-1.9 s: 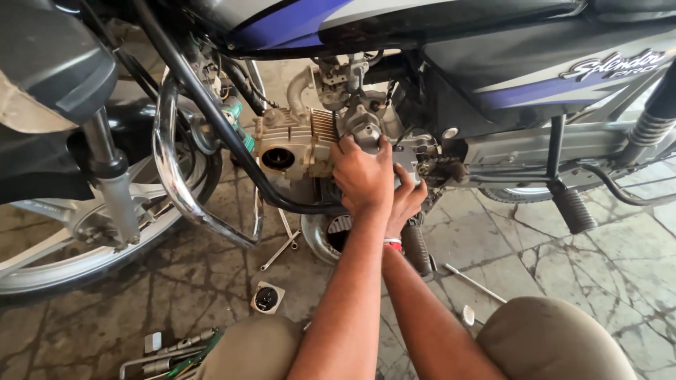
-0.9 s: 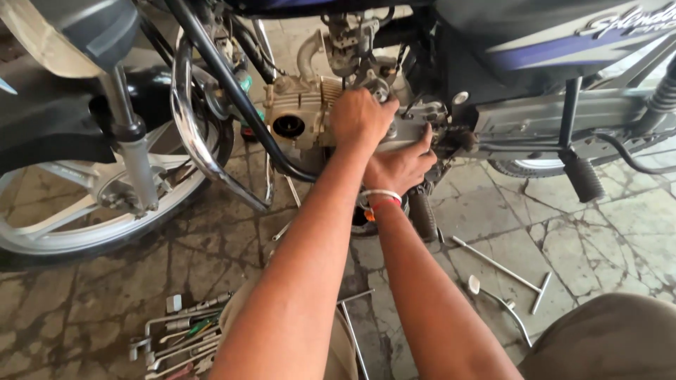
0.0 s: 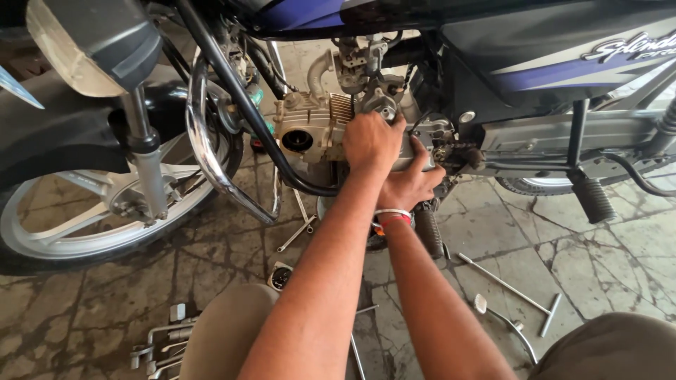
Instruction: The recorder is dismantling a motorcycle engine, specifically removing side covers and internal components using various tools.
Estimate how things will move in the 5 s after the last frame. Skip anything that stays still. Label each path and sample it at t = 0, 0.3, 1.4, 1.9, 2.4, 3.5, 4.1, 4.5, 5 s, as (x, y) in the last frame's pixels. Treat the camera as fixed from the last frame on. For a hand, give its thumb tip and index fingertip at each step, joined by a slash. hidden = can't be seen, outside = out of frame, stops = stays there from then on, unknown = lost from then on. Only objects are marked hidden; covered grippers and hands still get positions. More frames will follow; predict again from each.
screwdriver with yellow shaft and green handle: hidden hidden (191, 324) (179, 327) (213, 316) (399, 357) (426, 306) (413, 324) (384, 342)
left hand: (404, 113)/(382, 131) (403, 113)/(382, 131) (213, 198)/(196, 198) unknown
right hand: (372, 152)/(418, 138) (375, 152)/(416, 140) (374, 351)/(382, 343) (236, 313)/(225, 301) (294, 296)/(293, 287) (403, 252)/(384, 246) (429, 228)/(421, 226) (413, 244)/(415, 234) (412, 256)/(426, 254)

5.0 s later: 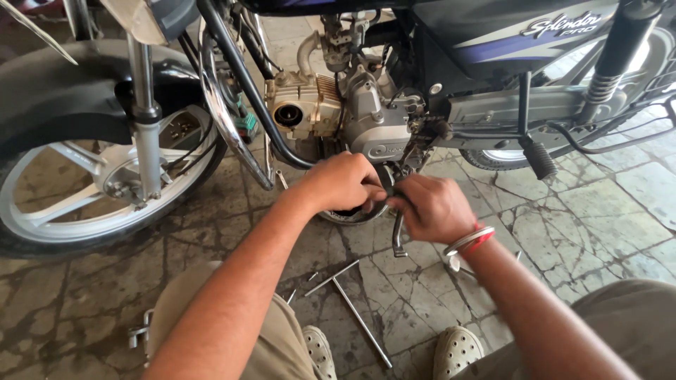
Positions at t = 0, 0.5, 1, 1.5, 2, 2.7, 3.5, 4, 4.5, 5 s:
screwdriver with yellow shaft and green handle: (389, 191) (417, 149) (330, 65) (287, 31) (298, 36) (304, 43) stops
left hand: (378, 192)/(376, 193) (348, 147)/(349, 153) (334, 88)/(322, 72) (274, 84)/(272, 84) (275, 74)/(277, 70) (285, 76)/(284, 69) (283, 84)/(284, 82) (280, 75)/(279, 75) (267, 74)/(280, 71) (270, 77)/(278, 78)
right hand: (396, 200)/(408, 197) (440, 162)/(449, 159) (337, 136)/(334, 115) (319, 94)/(307, 92) (355, 120)/(353, 119) (372, 109)/(371, 109) (373, 108)/(372, 108) stops

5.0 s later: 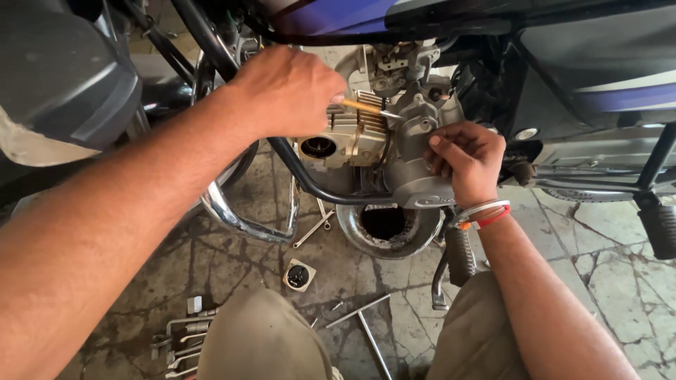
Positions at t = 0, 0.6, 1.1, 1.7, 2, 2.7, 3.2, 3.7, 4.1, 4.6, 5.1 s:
screwdriver with yellow shaft and green handle: (346, 102) (352, 87) (359, 94) (355, 117) (354, 117) (349, 118) (350, 121) (349, 111) stops
left hand: (302, 101)/(313, 98) (318, 87)/(335, 78) (318, 84)/(318, 82) (343, 120)/(329, 116) (336, 118)/(330, 114) (333, 120)/(324, 120) (337, 117)/(323, 115) (326, 99)/(323, 96) stops
right hand: (436, 138)/(434, 139) (435, 135)/(432, 136) (442, 130)/(440, 133) (408, 177)/(505, 168) (386, 182)/(479, 157) (392, 183)/(459, 164) stops

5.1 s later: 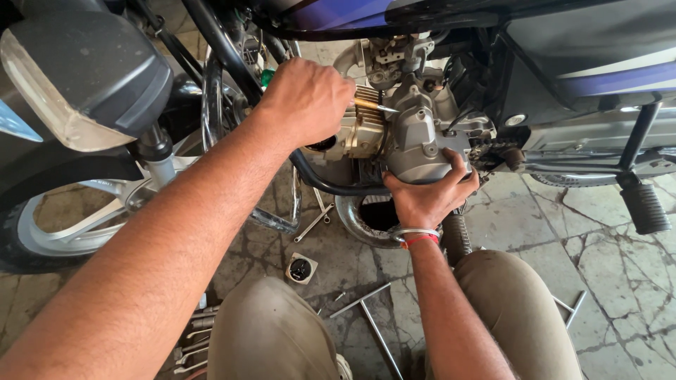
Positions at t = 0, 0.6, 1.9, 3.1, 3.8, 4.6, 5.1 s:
screwdriver with yellow shaft and green handle: (348, 99) (347, 98) (392, 108) hidden (387, 346) stops
left hand: (324, 90)/(318, 90) (323, 87)/(317, 89) (394, 120)/(386, 126) (422, 154)/(421, 159) (416, 165)/(430, 170) (416, 166)/(433, 165) (417, 166)/(429, 164)
right hand: (390, 173)/(453, 152) (391, 173)/(451, 151) (390, 175)/(459, 154) (406, 375)/(421, 362) (396, 143)/(488, 124) (398, 151)/(472, 149) (399, 152)/(472, 149)

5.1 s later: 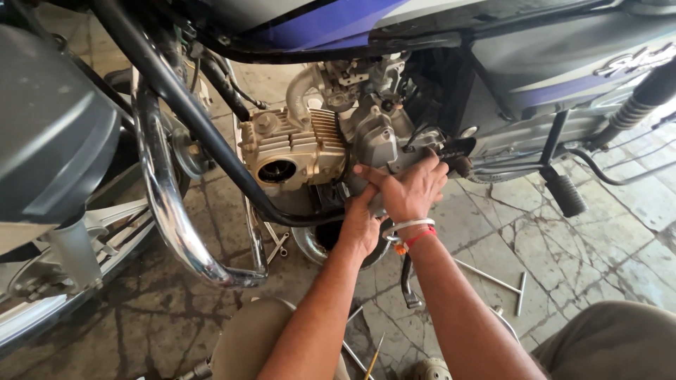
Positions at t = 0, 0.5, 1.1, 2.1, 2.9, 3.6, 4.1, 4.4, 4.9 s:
screwdriver with yellow shaft and green handle: (370, 368) (370, 368) (370, 368) (370, 368) (370, 368) (370, 368) (370, 368) (370, 368) (380, 346)
left hand: (375, 181)/(384, 177) (372, 180)/(383, 176) (375, 181)/(387, 177) (375, 179)/(386, 175) (374, 179)/(384, 175) (376, 180)/(389, 176) (369, 178)/(385, 174) (379, 195)/(376, 192) (392, 337)/(380, 320)
right hand: (359, 171)/(425, 161) (359, 169)/(426, 155) (362, 171)/(427, 160) (367, 169)/(430, 156) (368, 169)/(432, 158) (375, 167)/(440, 157) (365, 174)/(444, 152) (369, 171)/(436, 153) (370, 167)/(438, 149)

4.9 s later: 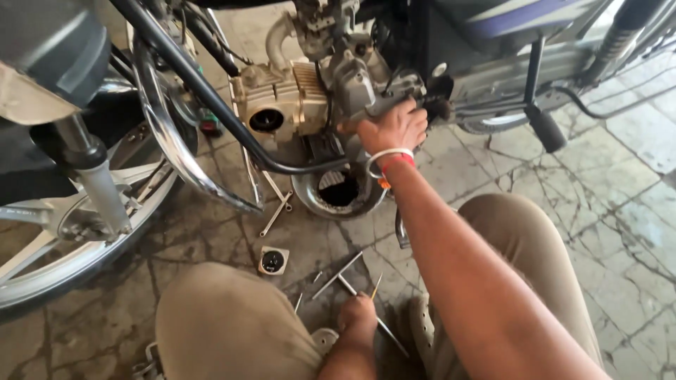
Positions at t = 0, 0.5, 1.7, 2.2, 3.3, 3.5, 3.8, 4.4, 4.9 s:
screwdriver with yellow shaft and green handle: (371, 298) (355, 259) (285, 64) (285, 70) (285, 69) (285, 68) (284, 69) (286, 69) (289, 61)
left hand: (387, 294)/(376, 280) (343, 259)/(340, 252) (257, 63)/(259, 55) (259, 67)/(259, 58) (251, 67)/(256, 56) (253, 68)/(257, 55) (252, 68)/(258, 55) (256, 68)/(257, 57) (257, 61)/(259, 50)

